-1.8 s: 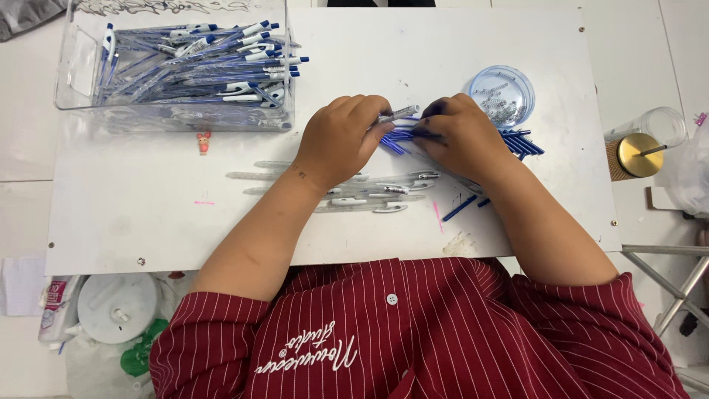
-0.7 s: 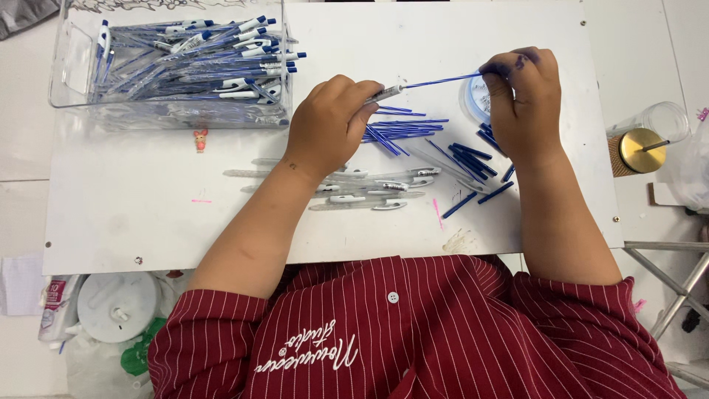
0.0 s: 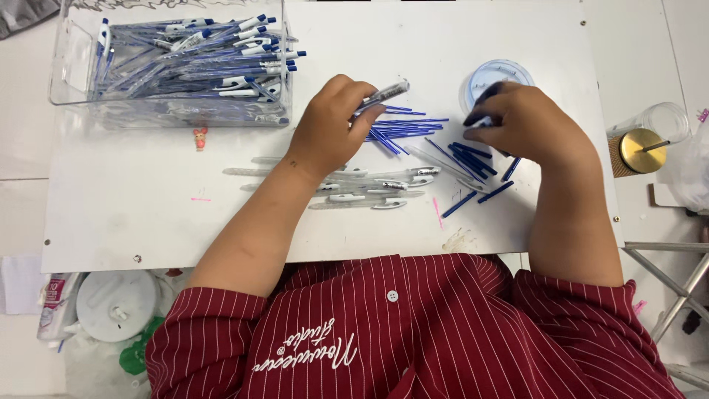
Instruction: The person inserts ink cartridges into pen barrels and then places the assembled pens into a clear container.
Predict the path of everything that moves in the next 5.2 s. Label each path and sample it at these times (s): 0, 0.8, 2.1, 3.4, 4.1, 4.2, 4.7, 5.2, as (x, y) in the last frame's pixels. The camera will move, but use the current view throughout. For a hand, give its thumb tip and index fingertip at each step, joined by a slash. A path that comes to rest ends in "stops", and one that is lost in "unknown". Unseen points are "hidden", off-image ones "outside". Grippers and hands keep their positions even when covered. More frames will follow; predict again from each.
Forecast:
clear pen barrel with white clip: (380, 96) (389, 113) (399, 123) (402, 126) (398, 117) (398, 119) (403, 126) (304, 31)
dark blue pen plunger: (479, 125) (450, 105) (433, 119) hidden hidden hidden hidden (333, 23)
left hand: (379, 108)/(375, 97) (387, 122)/(386, 109) (396, 130)/(396, 116) (395, 133)/(390, 123) (391, 123)/(388, 112) (390, 125)/(387, 114) (390, 128)/(391, 122) (284, 32)/(293, 22)
right hand: (471, 135)/(471, 121) (447, 111)/(445, 101) (427, 122)/(425, 109) (430, 111)/(432, 141) (434, 107)/(428, 118) (434, 104)/(427, 120) (436, 104)/(431, 140) (526, 53)/(515, 41)

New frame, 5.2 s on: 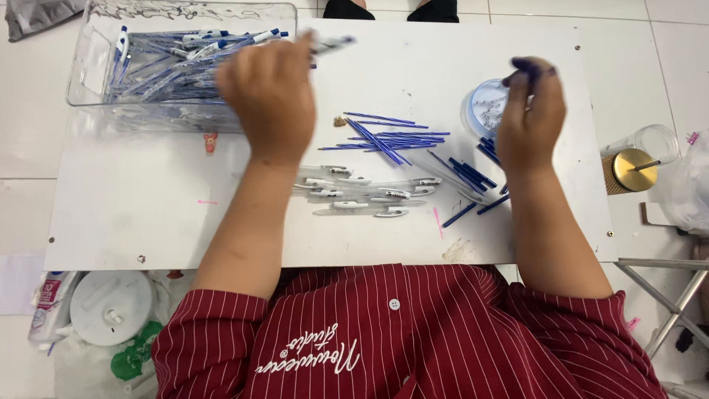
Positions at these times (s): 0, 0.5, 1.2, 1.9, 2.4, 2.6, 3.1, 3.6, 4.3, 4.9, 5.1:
clear pen barrel with white clip: hidden hidden hidden hidden hidden (373, 162) (394, 137) (393, 144) (407, 140) (405, 148) (404, 147)
left hand: (300, 46)/(309, 37) (389, 155)/(392, 132) (397, 169)/(393, 168) (382, 177)/(378, 166) (379, 178)/(379, 169) (381, 171)/(383, 162) (393, 137)/(393, 134) (395, 144)/(402, 133) (408, 144)/(415, 131) (407, 156)/(410, 141) (405, 156)/(407, 140)
right hand: (526, 74)/(516, 62) (506, 81)/(502, 77) (474, 102)/(471, 97) (477, 113)/(485, 97) (488, 121)/(489, 106) (488, 115)/(490, 103) (491, 106)/(492, 97) (482, 117)/(482, 105) (425, 137)/(419, 131) (416, 148)/(414, 136) (410, 150)/(415, 136)

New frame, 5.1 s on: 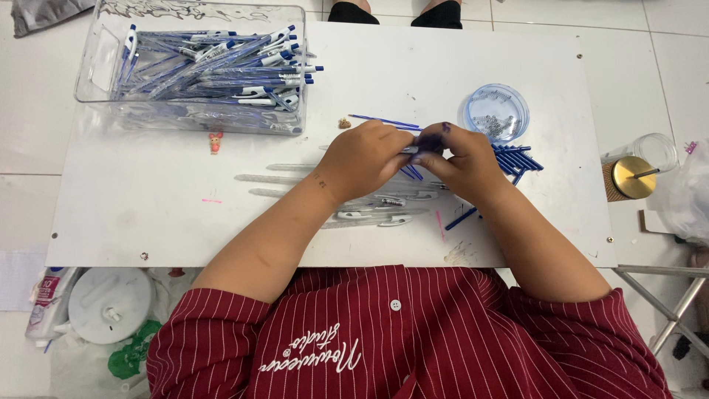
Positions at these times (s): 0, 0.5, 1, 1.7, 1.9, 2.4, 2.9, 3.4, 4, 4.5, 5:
clear pen barrel with white clip: (408, 149) (389, 138) (373, 127) (366, 127) (364, 124) (377, 112) (379, 110) (379, 99) (392, 110) (381, 98) (395, 115)
thin blue ink cartridge: hidden hidden hidden hidden hidden (396, 125) (402, 135) (431, 95) (410, 105) hidden hidden
left hand: (408, 157)/(411, 141) (410, 142)/(401, 132) (384, 132)/(384, 119) (376, 132)/(374, 126) (379, 129)/(368, 124) (366, 119)/(379, 89) (378, 118)/(381, 105) (371, 107)/(379, 92) (387, 121)/(391, 106) (378, 110)/(381, 82) (390, 124)/(392, 110)
right hand: (413, 152)/(418, 138) (651, 210)/(525, 240) (621, 333)/(525, 343) (587, 281)/(548, 302) (389, 168)/(394, 178) (406, 158)/(414, 152) (416, 148)/(418, 142) (466, 98)/(451, 94) (434, 125)/(449, 72) (474, 97)/(476, 80) (463, 164)/(457, 146)

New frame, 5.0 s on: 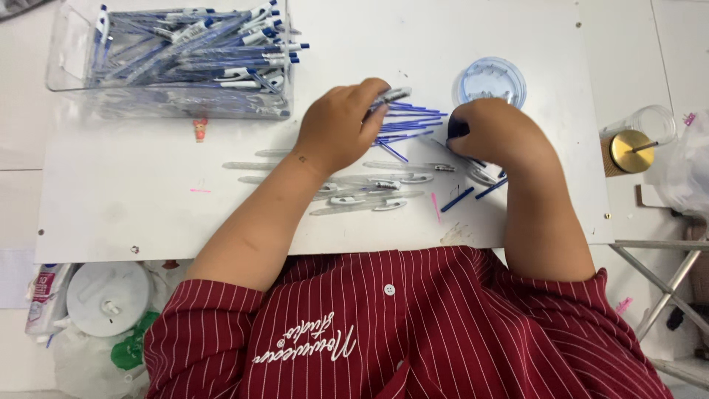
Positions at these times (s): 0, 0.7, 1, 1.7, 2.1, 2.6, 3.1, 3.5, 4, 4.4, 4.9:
clear pen barrel with white clip: (388, 98) (400, 104) (397, 103) (399, 117) (391, 103) (399, 113) (404, 117) (396, 108) (396, 100) (250, 16) hidden
dark blue pen plunger: (456, 130) (430, 98) (443, 90) (423, 115) (431, 92) hidden hidden hidden (424, 97) (269, 3) hidden
left hand: (383, 107)/(385, 92) (392, 112)/(400, 96) (391, 111)/(399, 95) (392, 121)/(403, 109) (386, 108)/(393, 95) (391, 116)/(396, 108) (391, 120)/(397, 112) (390, 118)/(386, 106) (387, 107)/(385, 94) (238, 54)/(252, 25) (346, 74)/(347, 58)
right hand: (459, 147)/(454, 128) (426, 104)/(425, 95) (438, 92)/(435, 85) (421, 115)/(421, 95) (447, 85)/(444, 87) (427, 102)/(426, 114) (429, 95)/(425, 134) (431, 95)/(427, 104) (450, 93)/(429, 108) (505, 60)/(504, 48) (479, 63)/(479, 69)

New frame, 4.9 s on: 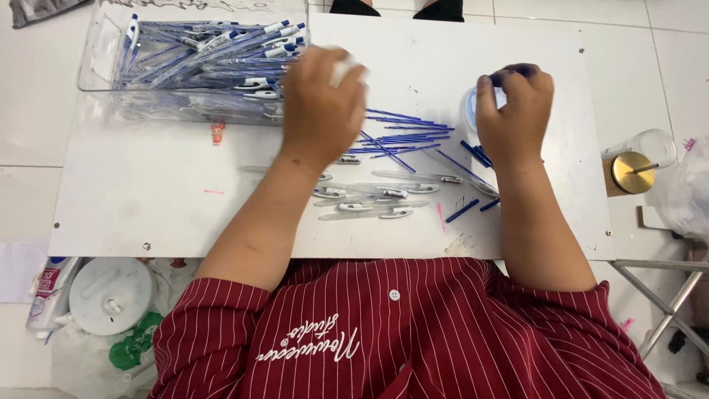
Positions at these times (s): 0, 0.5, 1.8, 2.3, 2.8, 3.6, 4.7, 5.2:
clear pen barrel with white clip: (377, 191) (377, 191) (396, 189) (399, 175) (403, 121) (410, 131) (382, 90) (396, 104)
thin blue ink cartridge: hidden hidden hidden hidden hidden hidden (390, 142) (434, 100)
left hand: (360, 85)/(362, 71) (366, 131)/(372, 133) (407, 198)/(411, 187) (416, 182)/(411, 177) (402, 115)/(409, 113) (408, 124)/(416, 126) (378, 95)/(387, 80) (385, 102)/(404, 95)
right hand: (487, 80)/(486, 86) (490, 89)/(495, 87) (497, 101)/(502, 99) (493, 86)/(486, 89) (457, 98)/(456, 95) (424, 126)/(431, 109) (412, 146)/(412, 134) (452, 101)/(439, 96)

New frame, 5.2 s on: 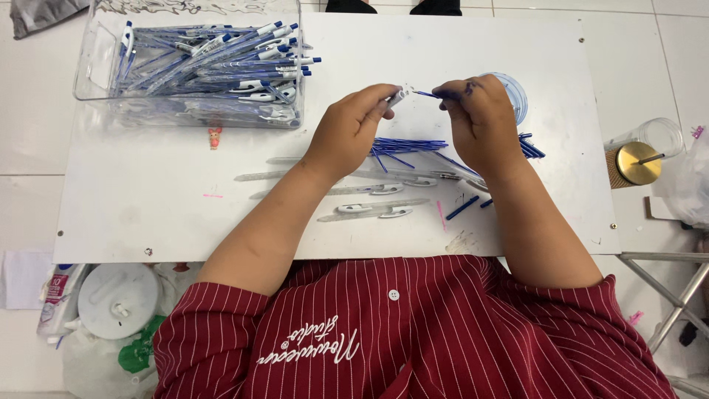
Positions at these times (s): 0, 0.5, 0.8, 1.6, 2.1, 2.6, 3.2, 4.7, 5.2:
clear pen barrel with white clip: (391, 100) (394, 106) (401, 123) (392, 97) (402, 117) (404, 118) (407, 133) (411, 127) (268, 31)
thin blue ink cartridge: (430, 94) (420, 102) (421, 119) hidden hidden hidden hidden hidden hidden
dark blue pen plunger: hidden hidden hidden hidden (446, 105) (438, 118) (422, 129) hidden (306, 25)
left hand: (380, 98)/(399, 91) (389, 115)/(399, 98) (395, 130)/(404, 119) (387, 105)/(395, 90) (399, 121)/(414, 102) (400, 120)/(411, 107) (402, 137)/(415, 125) (404, 132)/(412, 126) (265, 40)/(291, 19)
right hand: (449, 95)/(435, 91) (443, 96)/(428, 99) (418, 124)/(412, 104) (469, 149)/(466, 132) (437, 112)/(437, 100) (425, 120)/(430, 111) (417, 128)/(419, 115) (426, 113)/(438, 147) (498, 75)/(484, 59)

